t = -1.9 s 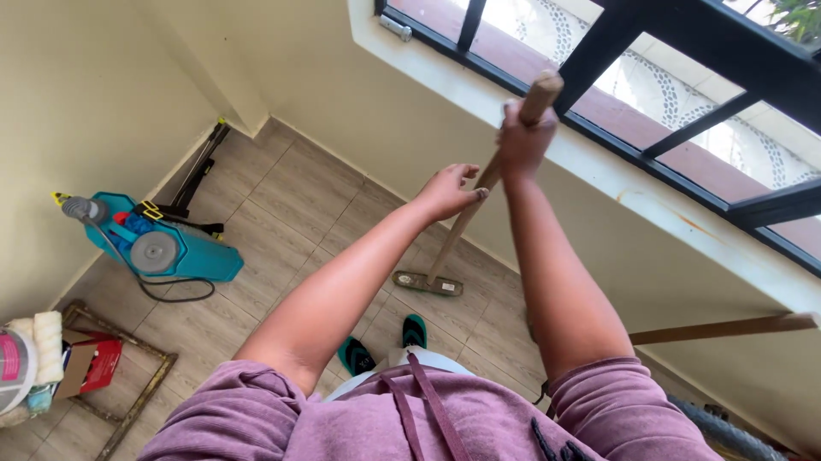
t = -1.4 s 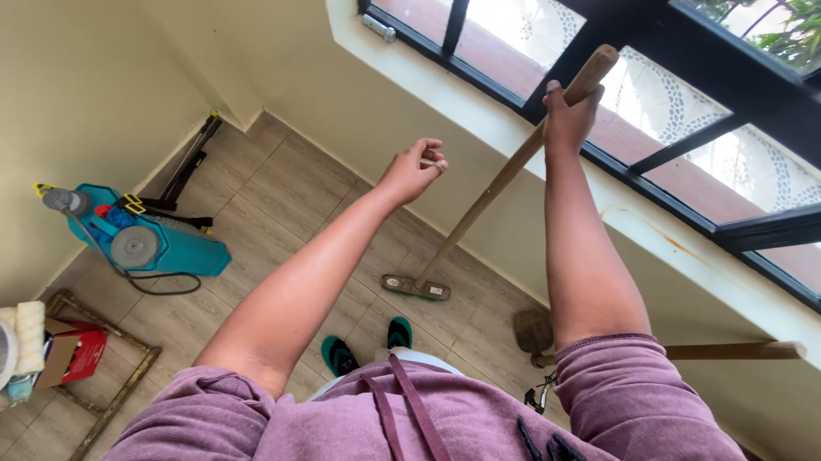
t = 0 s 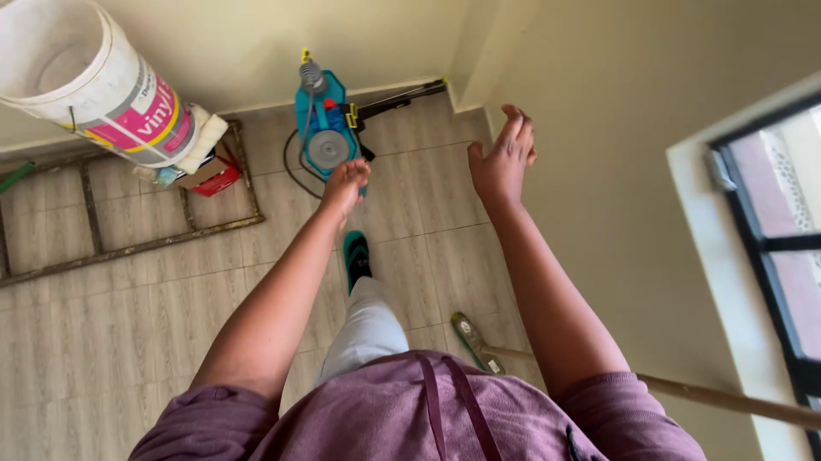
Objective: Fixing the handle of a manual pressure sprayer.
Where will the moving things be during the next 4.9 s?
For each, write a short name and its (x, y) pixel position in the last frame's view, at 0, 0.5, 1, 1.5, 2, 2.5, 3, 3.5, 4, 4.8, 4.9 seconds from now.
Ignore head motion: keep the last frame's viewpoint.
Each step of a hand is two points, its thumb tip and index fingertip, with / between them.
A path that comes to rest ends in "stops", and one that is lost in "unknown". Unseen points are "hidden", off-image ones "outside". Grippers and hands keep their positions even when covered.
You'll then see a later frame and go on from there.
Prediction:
teal pressure sprayer: (326, 128) (326, 128) (338, 160) (342, 158) (359, 150) (382, 150) (433, 149) (447, 152) (464, 145) (475, 174) (476, 170)
left hand: (364, 171)/(365, 162) (302, 151)/(297, 157) (320, 150)/(300, 168) (327, 154)/(322, 165) (343, 156)/(334, 158) (366, 167)/(355, 166) (428, 177)/(416, 182) (453, 182)/(443, 187) (461, 175)/(452, 178) (434, 189)/(436, 186) (436, 184)/(438, 181)
right hand: (480, 146)/(508, 109) (364, 137)/(382, 108) (353, 156)/(380, 154) (350, 146)/(361, 143) (369, 139)/(373, 139) (389, 136)/(390, 134) (436, 129)/(429, 131) (448, 131)/(442, 136) (455, 124)/(457, 127) (488, 110)/(506, 105) (489, 109)/(506, 105)

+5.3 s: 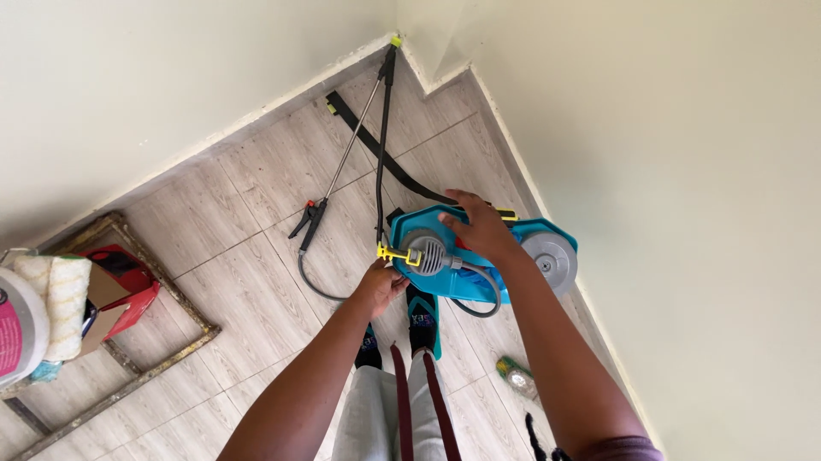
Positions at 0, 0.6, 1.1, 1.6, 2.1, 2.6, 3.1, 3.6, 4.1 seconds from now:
teal pressure sprayer: (475, 256) (459, 227) (416, 200) (407, 182) (463, 211) (466, 207) (465, 194) (471, 193) (460, 195)
left hand: (401, 274)/(396, 256) (397, 257)/(398, 238) (358, 225)/(359, 209) (362, 203)/(365, 195) (364, 200)/(351, 195) (362, 203)/(350, 195) (356, 191)/(353, 190) (359, 207)/(359, 202) (344, 204)/(346, 193)
right hand: (442, 217)/(448, 190) (380, 243)/(383, 179) (372, 196)/(367, 161) (355, 160)/(355, 146) (364, 173)/(368, 162) (367, 180)/(370, 169) (391, 167)/(391, 159) (390, 166)/(392, 160) (373, 147)/(370, 138)

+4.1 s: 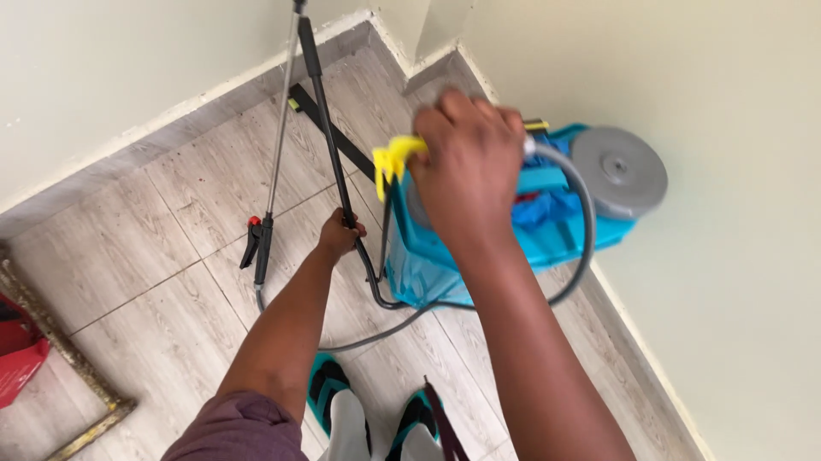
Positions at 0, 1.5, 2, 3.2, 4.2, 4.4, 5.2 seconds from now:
teal pressure sprayer: (520, 211) (512, 251) (514, 277) (532, 181) (567, 172) (555, 177) (535, 136)
left hand: (355, 232)/(356, 218) (401, 252)/(365, 211) (406, 290)/(388, 218) (481, 79)/outside (545, 6)/outside (431, 46)/outside (277, 183)/(257, 136)
right hand: (425, 156)/(422, 142) (516, 289)/(540, 202) (507, 393)/(552, 312) (638, 102)/(728, 18) (716, 60)/outside (683, 69)/outside (323, 104)/(348, 48)

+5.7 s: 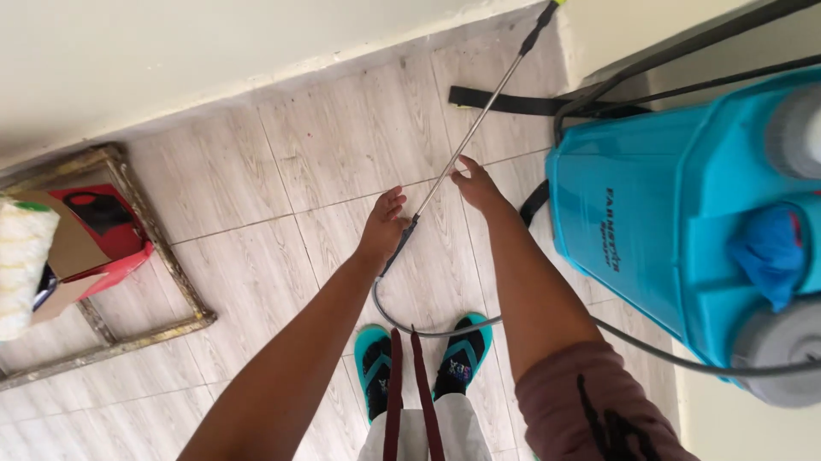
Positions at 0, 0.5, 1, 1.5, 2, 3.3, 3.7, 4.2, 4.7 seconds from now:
metal spray wand with yellow nozzle: (462, 147) (470, 159) (669, 171) hidden outside hidden hidden hidden hidden
left hand: (408, 226)/(401, 191) (412, 246)/(405, 211) (562, 363)/(576, 310) unknown
right hand: (450, 174)/(463, 158) (449, 189)/(452, 178) (666, 319)/(689, 328) unknown

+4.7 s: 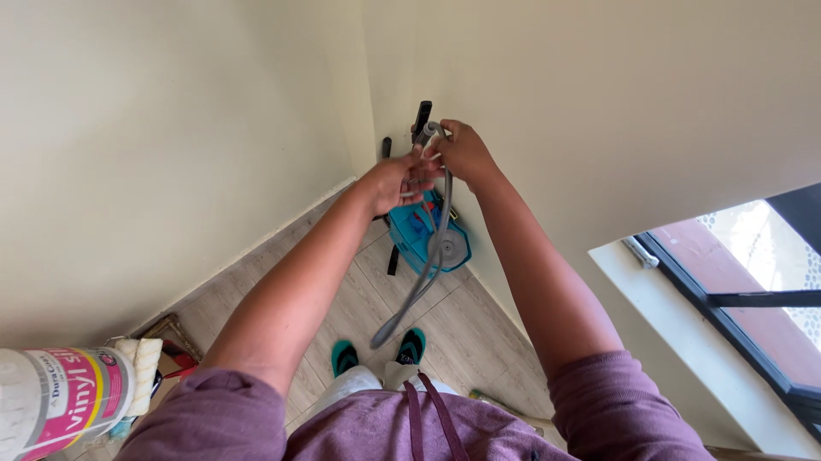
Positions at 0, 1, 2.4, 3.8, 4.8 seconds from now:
metal spray wand with yellow nozzle: (423, 132) (332, 110) (374, 126) stops
left hand: (417, 145)/(430, 168) (361, 113)/(369, 115) (371, 130)/(371, 149) (328, 136)/(316, 112) (554, 198)/(569, 174)
right hand: (435, 143)/(437, 123) (317, 167)/(338, 148) (355, 146)/(363, 137) (372, 147)/(401, 132) (629, 268)/(644, 265)

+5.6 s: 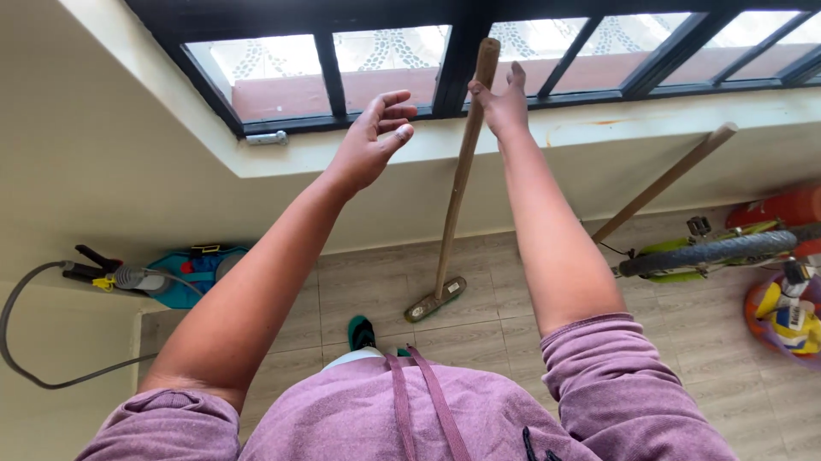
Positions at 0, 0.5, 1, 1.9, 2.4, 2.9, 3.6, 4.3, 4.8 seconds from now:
wooden-handled broom: (462, 173) (443, 193) (293, 241) (77, 421) (73, 430) (54, 437) (71, 418) (61, 428) (39, 442)
left hand: (411, 129)/(409, 95) (355, 167)/(349, 139) (279, 271)/(257, 236) outside outside outside (44, 459)/(47, 455) (35, 453)/(33, 454) outside
right hand: (469, 83)/(517, 58) (425, 112)/(442, 117) (148, 227)/(171, 221) outside outside outside outside outside outside

